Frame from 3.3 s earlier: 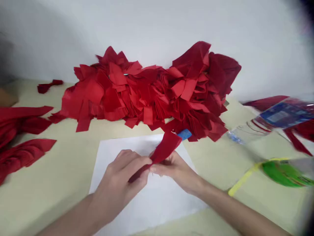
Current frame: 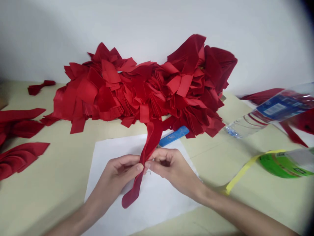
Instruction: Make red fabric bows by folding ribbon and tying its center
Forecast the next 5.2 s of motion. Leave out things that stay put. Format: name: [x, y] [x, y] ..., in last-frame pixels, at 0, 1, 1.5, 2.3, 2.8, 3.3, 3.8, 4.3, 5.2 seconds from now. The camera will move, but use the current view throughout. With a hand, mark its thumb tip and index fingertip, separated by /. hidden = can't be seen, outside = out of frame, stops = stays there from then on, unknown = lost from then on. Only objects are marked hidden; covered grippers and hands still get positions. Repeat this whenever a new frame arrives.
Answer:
red ribbon bow: [143, 164] [140, 175] [142, 168] [145, 160] [140, 173] [145, 179] [138, 166] [140, 164] [141, 181]
thin red thread: [201, 153] [204, 154] [205, 155] [203, 154] [203, 149] [204, 160] [202, 152] [202, 153] [202, 149]
left hand: [144, 163]/[148, 164] [141, 169]/[146, 176] outside [136, 169]/[139, 172] [144, 177]/[146, 185] [143, 183]/[146, 192] [141, 163]/[142, 171] [135, 167]/[139, 168] [143, 188]/[147, 193]
right hand: [146, 163]/[145, 167] [148, 170]/[148, 175] [151, 217]/[151, 209] [147, 177]/[141, 183] [150, 172]/[148, 178] [166, 190]/[157, 192] [151, 165]/[148, 175] [149, 176]/[142, 186] [152, 180]/[149, 185]

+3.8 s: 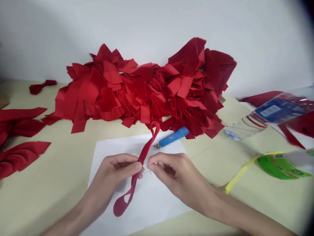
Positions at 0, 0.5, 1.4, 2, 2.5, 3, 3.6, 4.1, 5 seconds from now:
red ribbon bow: [139, 166] [141, 164] [143, 180] [139, 165] [141, 164] [142, 169] [144, 168] [136, 166] [132, 161]
blue utility knife: [173, 137] [173, 137] [173, 137] [173, 137] [173, 137] [173, 137] [173, 137] [173, 137] [164, 153]
thin red thread: [202, 153] [202, 153] [202, 150] [203, 152] [203, 152] [202, 148] [203, 148] [202, 145] [201, 141]
left hand: [143, 163]/[143, 171] [136, 167]/[140, 168] [144, 187]/[148, 192] [144, 163]/[143, 169] [142, 168]/[141, 169] [144, 166]/[146, 171] [147, 168]/[149, 174] [142, 159]/[142, 164] [137, 158]/[137, 164]
right hand: [152, 165]/[149, 174] [150, 176]/[143, 186] [153, 180]/[150, 184] [153, 167]/[154, 167] [149, 170]/[145, 175] [151, 162]/[148, 167] [148, 167]/[147, 172] [167, 144]/[161, 135] [155, 162]/[156, 158]

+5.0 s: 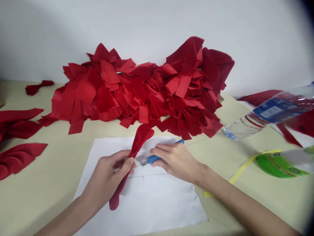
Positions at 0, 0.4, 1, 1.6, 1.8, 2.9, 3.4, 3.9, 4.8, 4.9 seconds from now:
red ribbon bow: [130, 162] [125, 161] [137, 166] [140, 171] [140, 172] [144, 171] [141, 173] [139, 171] [142, 156] [143, 155]
blue utility knife: [162, 153] [169, 148] [162, 132] stops
white paper template: [140, 189] [129, 189] stops
thin red thread: [199, 141] [188, 143] stops
left hand: [135, 158]/[135, 165] [128, 157]/[130, 165] [141, 162]/[144, 163] [146, 171]/[148, 166] [146, 172]/[149, 164] [142, 168]/[143, 169] [144, 172]/[147, 174] [142, 171]/[141, 180] [123, 157]/[124, 155] [123, 156]/[123, 156]
right hand: [153, 162]/[154, 158] [162, 151]/[167, 147] [149, 167]/[149, 157] [153, 170]/[152, 175] [154, 170]/[154, 174] [152, 169]/[153, 173] [148, 170]/[156, 174] [150, 166]/[149, 167] [161, 152]/[159, 149] [162, 150]/[161, 149]

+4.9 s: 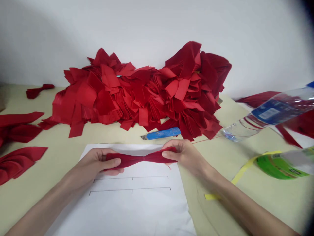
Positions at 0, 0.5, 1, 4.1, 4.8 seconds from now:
left hand: [123, 159]/[123, 159] [126, 160]/[125, 162] [125, 170]/[127, 168] unknown
right hand: [162, 153]/[162, 152] [159, 156]/[159, 156] [158, 157]/[159, 157] [186, 168]/[181, 157] unknown

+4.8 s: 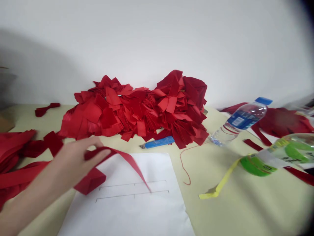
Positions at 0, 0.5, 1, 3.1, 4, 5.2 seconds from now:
red ribbon strip: [115, 151] [128, 161] [141, 171] [124, 149] [166, 149] [147, 172]

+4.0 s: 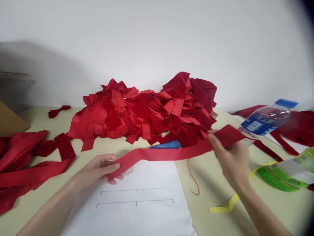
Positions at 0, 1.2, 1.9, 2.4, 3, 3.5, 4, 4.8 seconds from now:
red ribbon strip: [172, 154] [151, 178] [150, 164] [150, 164] [146, 170] [146, 191] [145, 182] [147, 182]
left hand: [125, 165]/[124, 168] [126, 176]/[128, 177] [127, 166]/[123, 172] [126, 166]/[123, 171] [123, 166]/[118, 172] [136, 188]/[123, 197] [111, 175]/[106, 183] [140, 178]/[142, 178]
right hand: [206, 138]/[205, 135] [173, 176]/[179, 181] [180, 155]/[176, 156] [180, 153]/[184, 160] [179, 152]/[179, 156] [156, 184]/[152, 187] [184, 169]/[182, 175] [156, 173]/[151, 174]

